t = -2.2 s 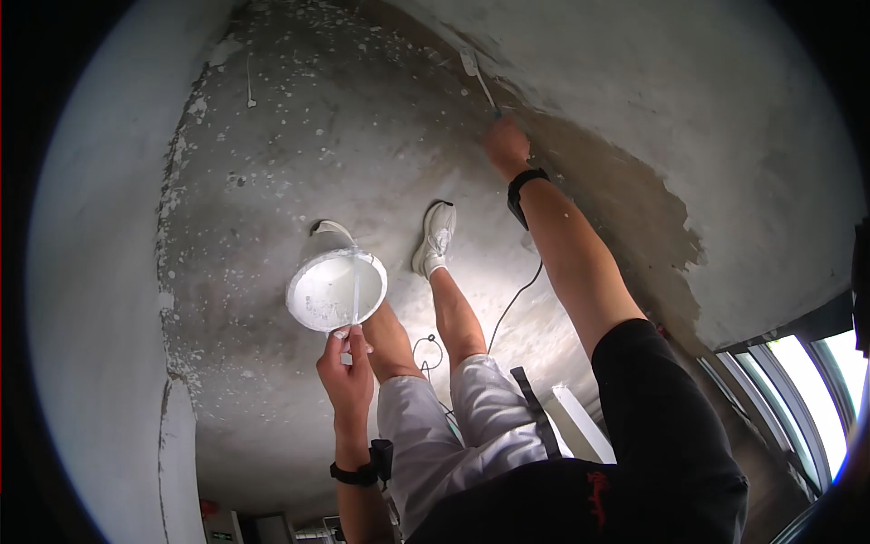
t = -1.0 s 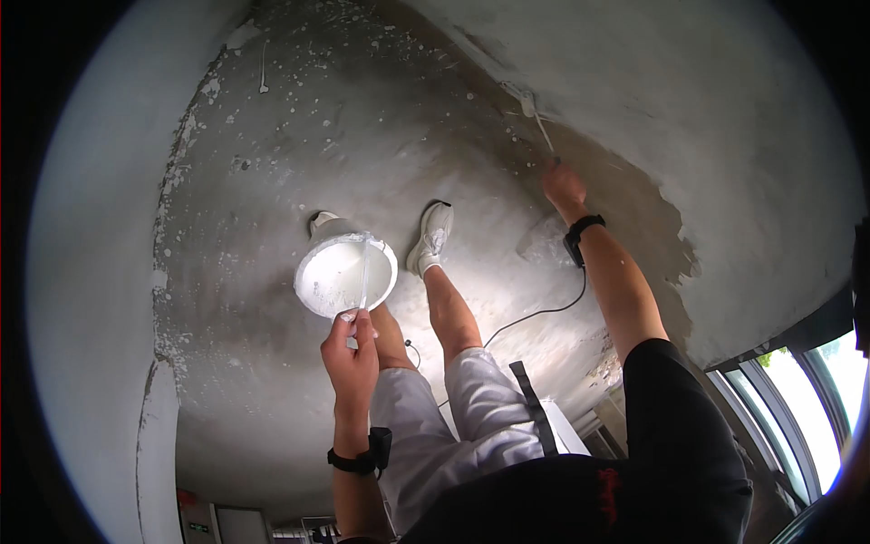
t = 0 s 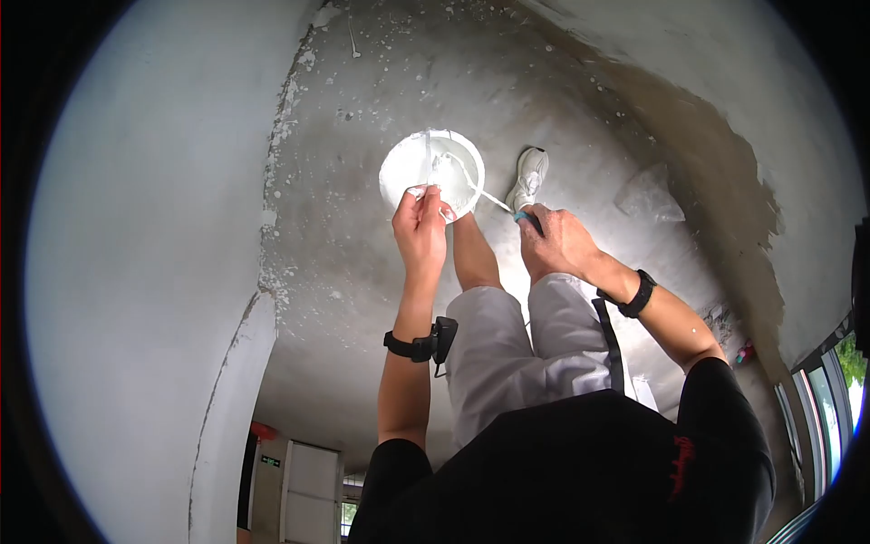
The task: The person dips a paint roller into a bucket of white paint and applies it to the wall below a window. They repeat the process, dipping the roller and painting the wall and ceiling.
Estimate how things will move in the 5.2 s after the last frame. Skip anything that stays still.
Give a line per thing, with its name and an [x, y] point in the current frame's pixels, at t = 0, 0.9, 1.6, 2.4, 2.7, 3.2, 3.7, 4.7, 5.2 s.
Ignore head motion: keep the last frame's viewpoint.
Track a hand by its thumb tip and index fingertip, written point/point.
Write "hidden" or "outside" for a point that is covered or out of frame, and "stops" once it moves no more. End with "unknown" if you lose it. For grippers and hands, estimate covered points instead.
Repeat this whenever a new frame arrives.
small white paint bucket: [431, 175] [467, 164] [430, 153] [410, 143] [400, 142] [398, 140] [414, 142] [380, 164] [365, 174]
paint roller with blue handle: [483, 192] [494, 174] [516, 162] [534, 22] outside [566, 27] [577, 42] outside outside
left hand: [436, 188]/[442, 192] [472, 185]/[477, 191] [442, 155]/[446, 158] [417, 153]/[423, 155] [401, 153]/[408, 155] [405, 153]/[411, 157] [421, 155]/[428, 159] [396, 174]/[402, 176] [381, 182]/[387, 186]
right hand: [526, 222]/[539, 222] [528, 200]/[538, 200] [566, 202]/[582, 207] [571, 71]/[586, 78] [550, 33]/[567, 39] [572, 66]/[585, 73] [593, 85]/[605, 89] outside outside

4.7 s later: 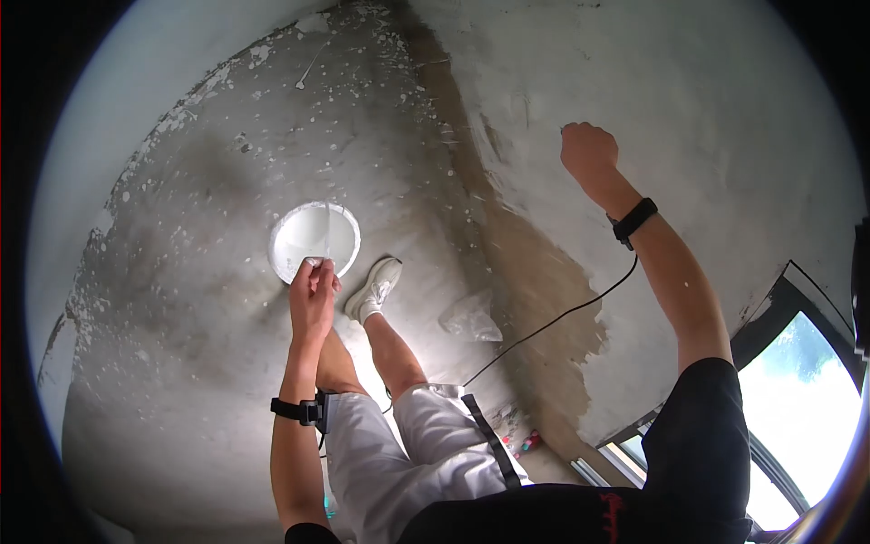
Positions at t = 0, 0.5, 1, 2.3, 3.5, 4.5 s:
small white paint bucket: [314, 242] [287, 245] [296, 234] [295, 247] [304, 259] [301, 271]
paint roller with blue handle: [533, 129] [505, 142] [573, 165] [502, 150] [521, 124] [500, 172]
left hand: [330, 264]/[334, 268] [305, 264]/[308, 271] [310, 258]/[313, 266] [309, 267]/[312, 273] [317, 279]/[320, 284] [314, 292]/[318, 298]
right hand: [574, 143]/[576, 143] [526, 152]/[525, 155] [607, 199]/[615, 196] [517, 154]/[517, 157] [556, 149]/[564, 154] [523, 188]/[523, 191]

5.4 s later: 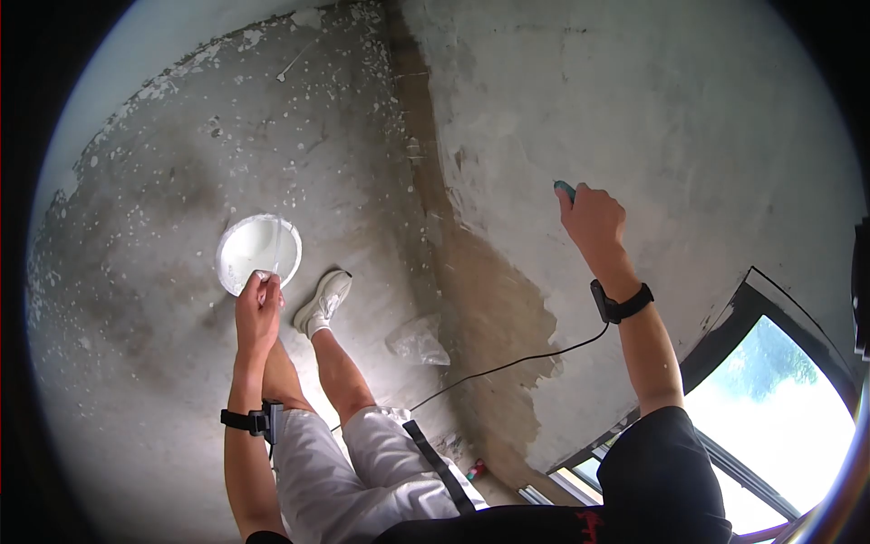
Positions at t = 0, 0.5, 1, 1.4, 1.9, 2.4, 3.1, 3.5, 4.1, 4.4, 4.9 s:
small white paint bucket: [260, 254] [258, 260] [251, 260] [248, 259] [259, 264] [243, 266] [232, 262] [236, 261] [248, 263] [259, 259] [259, 274]
paint roller with blue handle: [521, 166] [505, 162] [473, 156] [534, 158] [516, 131] [469, 154] [486, 181] [460, 176] [481, 176] [460, 172] [465, 174]
left hand: [275, 277]/[277, 286] [272, 282]/[274, 288] [267, 285]/[269, 291] [263, 280]/[265, 289] [273, 288]/[273, 292] [259, 292]/[260, 297] [248, 284]/[250, 291] [251, 291]/[251, 297] [264, 290]/[264, 296] [272, 290]/[272, 297] [274, 301]/[272, 306]
right hand: [563, 193]/[583, 205] [539, 168]/[556, 170] [489, 160]/[493, 157] [572, 171]/[586, 176] [555, 136]/[571, 139] [494, 154]/[497, 154] [517, 188]/[524, 192] [480, 179]/[482, 182] [505, 183]/[511, 186] [485, 174]/[485, 176] [491, 178]/[494, 180]

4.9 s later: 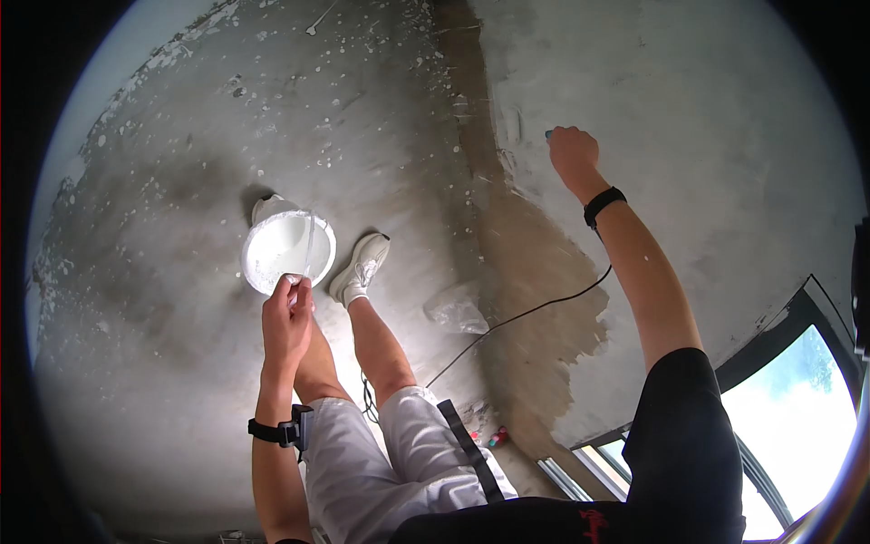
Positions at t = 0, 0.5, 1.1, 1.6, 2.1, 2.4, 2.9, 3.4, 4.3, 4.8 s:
small white paint bucket: [288, 250] [283, 251] [291, 244] [233, 306] [220, 444] [266, 485] [413, 461] [511, 439] [519, 523] [544, 519]
paint roller with blue handle: [529, 136] [551, 152] [544, 152] [599, 219] [595, 320] [580, 367] [545, 406] [480, 487] [475, 537] outside
left hand: [308, 282]/[305, 288] [304, 278]/[304, 286] [307, 275]/[306, 282] [250, 328]/[254, 334] [207, 454]/[213, 456] [245, 500]/[246, 500] [401, 504]/[385, 514] [533, 443]/[515, 456] [558, 524]/[543, 521] [573, 514]/[565, 509]
right hand: [559, 143]/[561, 145] [578, 172]/[589, 177] [566, 165]/[578, 169] [617, 248]/[626, 252] [599, 352]/[597, 359] [573, 399]/[564, 404] [533, 434]/[516, 437] [470, 511]/[457, 512] outside outside

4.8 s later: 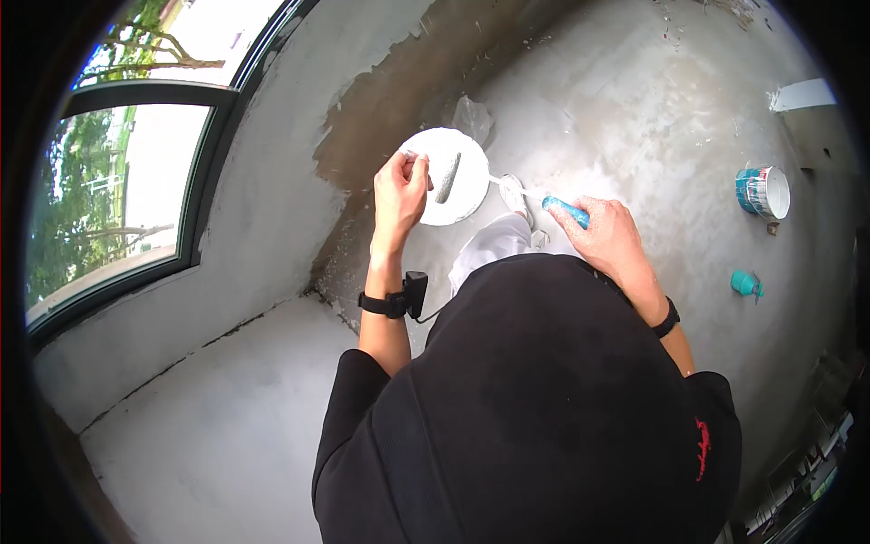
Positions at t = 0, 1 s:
small white paint bucket: [442, 175] [425, 163]
paint roller with blue handle: [506, 185] [505, 156]
left hand: [424, 157]/[423, 169] [429, 141]/[435, 148]
right hand: [557, 208]/[580, 220] [529, 166]/[540, 141]

